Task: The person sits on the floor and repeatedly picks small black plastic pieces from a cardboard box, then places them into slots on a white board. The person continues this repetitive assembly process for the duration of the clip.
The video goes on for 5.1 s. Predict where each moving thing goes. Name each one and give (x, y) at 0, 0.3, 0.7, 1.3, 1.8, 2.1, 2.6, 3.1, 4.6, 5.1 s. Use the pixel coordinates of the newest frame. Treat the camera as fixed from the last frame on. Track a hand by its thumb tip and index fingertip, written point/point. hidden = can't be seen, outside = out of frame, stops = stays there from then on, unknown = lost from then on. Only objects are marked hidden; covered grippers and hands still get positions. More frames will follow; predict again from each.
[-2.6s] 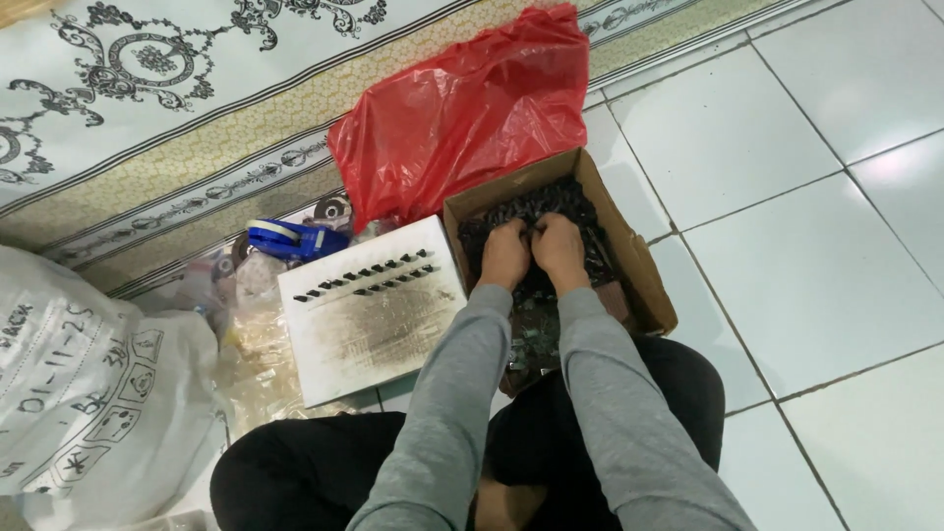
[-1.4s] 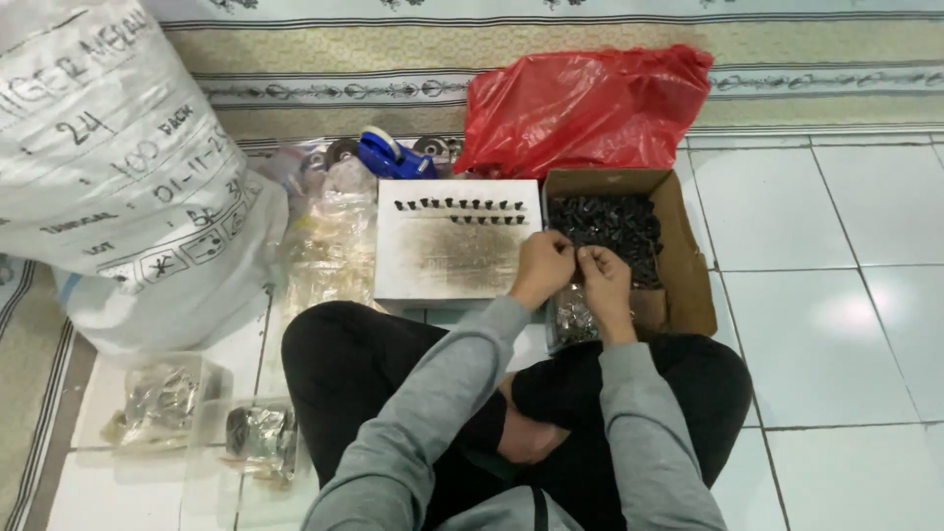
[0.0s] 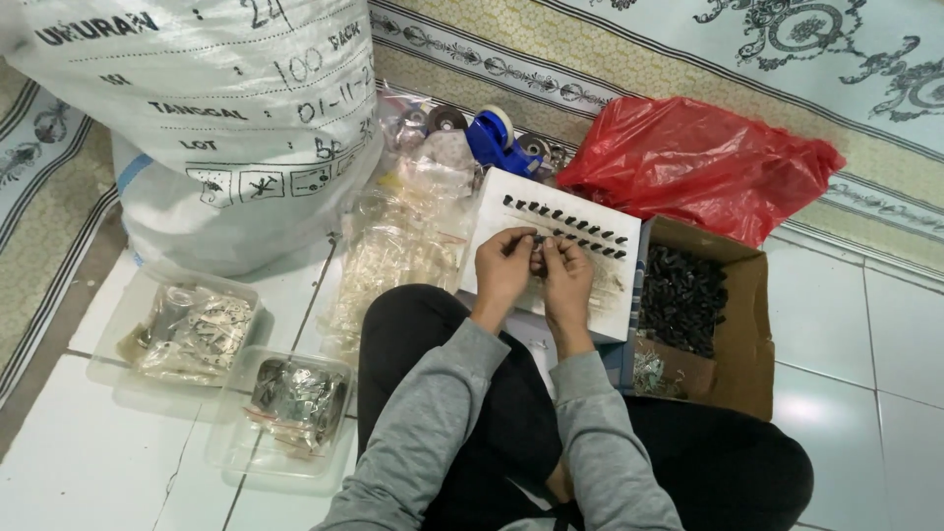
small black plastic piece: (538, 240) (540, 238) (561, 247) (568, 251) (569, 258) (573, 259) (573, 266) (545, 260) (550, 219) (550, 219)
left hand: (526, 239)/(533, 231) (530, 238)/(534, 230) (554, 246)/(556, 233) (564, 253)/(568, 242) (566, 259)/(572, 246) (571, 259)/(578, 245) (574, 264)/(577, 252) (544, 260)/(551, 249) (547, 272)/(540, 259) (638, 320)/(638, 307)
right hand: (551, 240)/(546, 243) (550, 237)/(546, 240) (576, 247)/(570, 250) (576, 248)/(573, 252) (575, 254)/(576, 259) (578, 256)/(578, 257) (577, 263)/(578, 267) (546, 258)/(553, 257) (569, 245)/(573, 233) (655, 338)/(654, 333)

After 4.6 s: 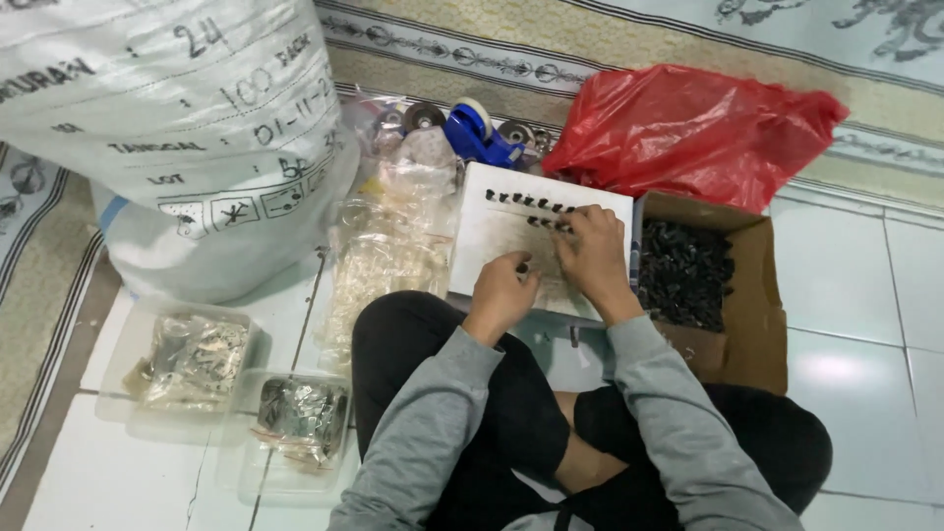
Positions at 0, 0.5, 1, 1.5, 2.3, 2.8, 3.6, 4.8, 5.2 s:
small black plastic piece: hidden hidden hidden hidden hidden hidden (565, 252) (535, 260) (542, 254)
left hand: (534, 272)/(526, 258) (633, 312)/(633, 297) (683, 259)/(685, 246) (681, 253)/(685, 248) (694, 292)/(707, 271) (670, 296)/(668, 292) (560, 253)/(561, 241) (533, 256)/(537, 246) (537, 249)/(544, 237)
right hand: (557, 239)/(560, 226) (657, 326)/(655, 320) (681, 295)/(677, 283) (695, 290)/(690, 287) (677, 291)/(672, 302) (681, 299)/(677, 307) (626, 278)/(621, 277) (544, 261)/(539, 262) (547, 256)/(545, 255)

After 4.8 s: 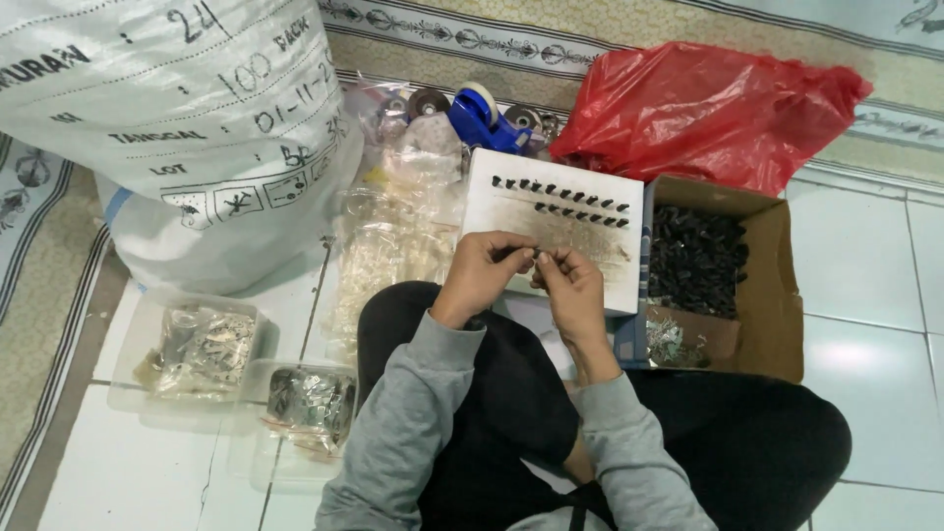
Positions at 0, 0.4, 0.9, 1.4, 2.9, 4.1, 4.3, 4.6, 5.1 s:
small black plastic piece: (534, 254) (541, 247) (534, 236) (530, 211) (527, 206) (533, 211) stops
left hand: (532, 250)/(536, 239) (536, 243)/(542, 230) (530, 233)/(537, 221) (521, 215)/(526, 203) (500, 212)/(506, 199) (682, 299)/(682, 289) (678, 281)/(679, 273) (676, 279)/(680, 276) (693, 283)/(701, 281)
right hand: (544, 254)/(539, 254) (546, 250)/(544, 248) (539, 237)/(533, 236) (523, 219)/(527, 212) (532, 208)/(532, 196) (679, 310)/(673, 301) (695, 303)/(689, 288) (692, 298)/(691, 283) (698, 290)/(695, 283)

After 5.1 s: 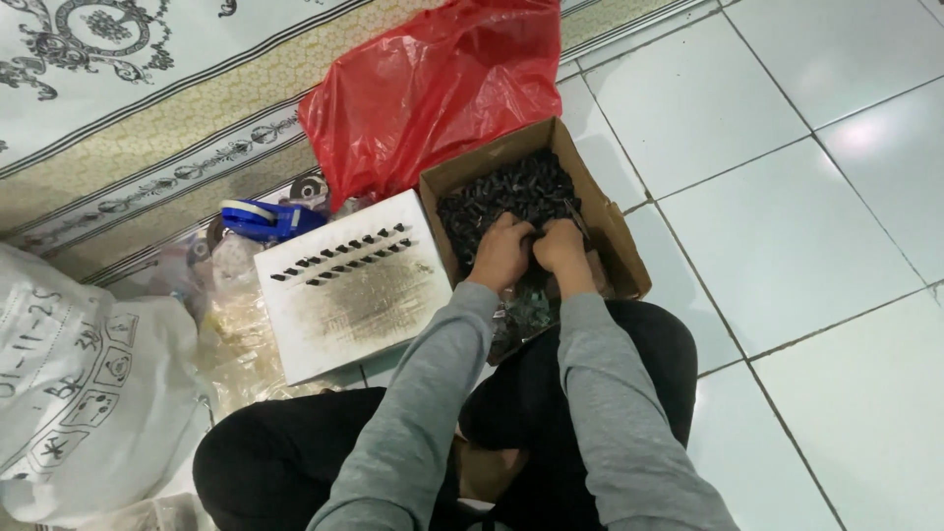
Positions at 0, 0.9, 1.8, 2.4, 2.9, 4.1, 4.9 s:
small black plastic piece: hidden hidden (504, 259) (265, 339) (249, 333) (236, 310) (312, 286)
left hand: (524, 240)/(533, 234) (531, 247)/(543, 240) (503, 264)/(504, 249) (259, 344)/(270, 331) (240, 335)/(248, 323) (235, 312)/(240, 302) (282, 334)/(292, 318)
right hand: (544, 238)/(548, 229) (551, 240)/(550, 249) (552, 252)/(552, 263) (315, 329)/(316, 326) (258, 327)/(261, 325) (240, 314)/(238, 307) (318, 284)/(317, 280)

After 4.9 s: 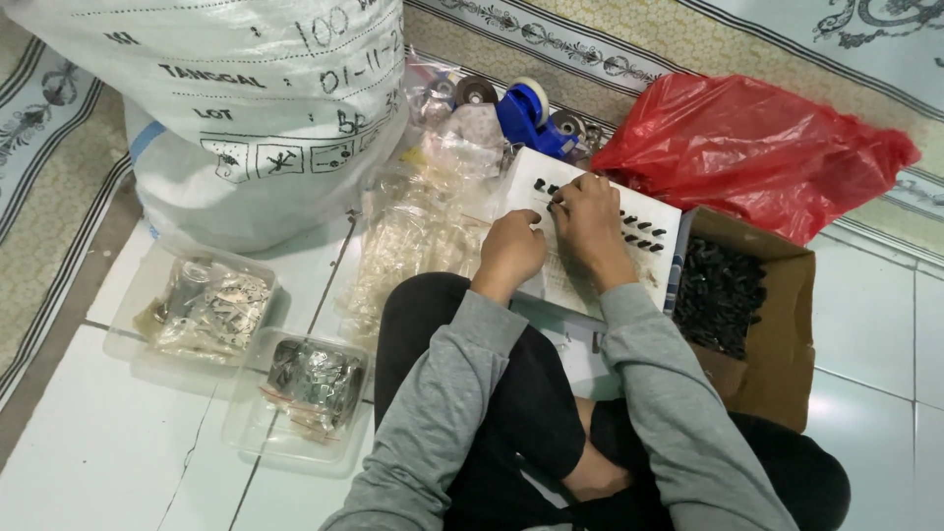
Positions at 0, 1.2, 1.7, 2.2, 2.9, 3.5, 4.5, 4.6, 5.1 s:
small black plastic piece: hidden hidden hidden hidden hidden (732, 305) (611, 256) (615, 258) (624, 270)
left hand: (535, 228)/(533, 219) (674, 311)/(682, 300) (715, 308)/(732, 299) (722, 301)/(715, 294) (706, 303)/(700, 303) (733, 311)/(728, 308) (606, 256)/(610, 245) (610, 256)/(614, 247) (619, 266)/(623, 254)
right hand: (557, 207)/(560, 203) (696, 321)/(697, 308) (714, 320)/(715, 303) (731, 315)/(726, 307) (715, 314)/(702, 318) (727, 313)/(718, 316) (636, 265)/(627, 262) (634, 263)/(627, 261) (626, 270)/(619, 268)

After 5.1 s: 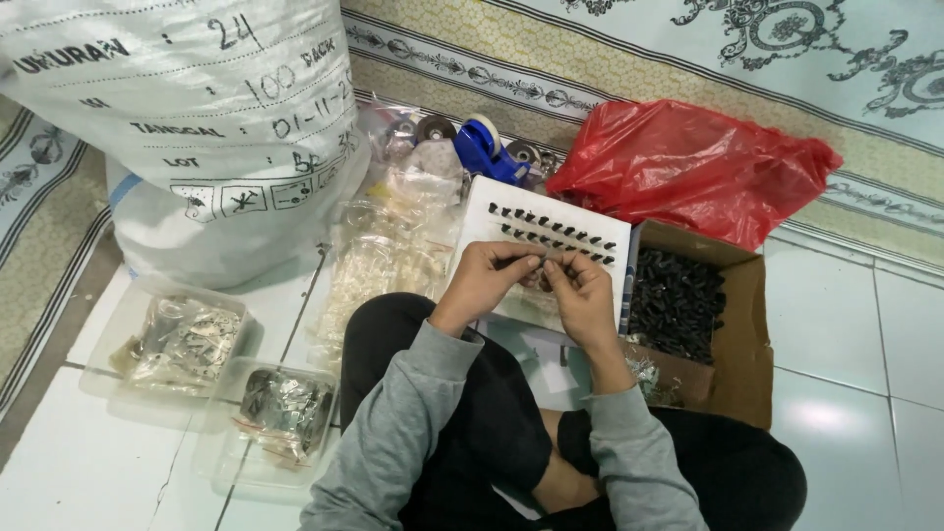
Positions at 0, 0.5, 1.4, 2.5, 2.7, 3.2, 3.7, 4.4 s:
small black plastic piece: (541, 260) (549, 274) (498, 229) stops
left hand: (537, 257)/(542, 246) (545, 273)/(546, 262) (496, 268)/(477, 237) (505, 270)/(490, 238) (509, 283)/(492, 257) (534, 362)/(528, 361) (556, 394)/(546, 387) (513, 408)/(509, 413)
right hand: (546, 261)/(542, 261) (551, 275)/(547, 275) (502, 233)/(503, 227) (517, 251)/(521, 241) (539, 297)/(537, 295) (536, 407)/(536, 411) (583, 409)/(598, 415) (640, 372)/(633, 363)

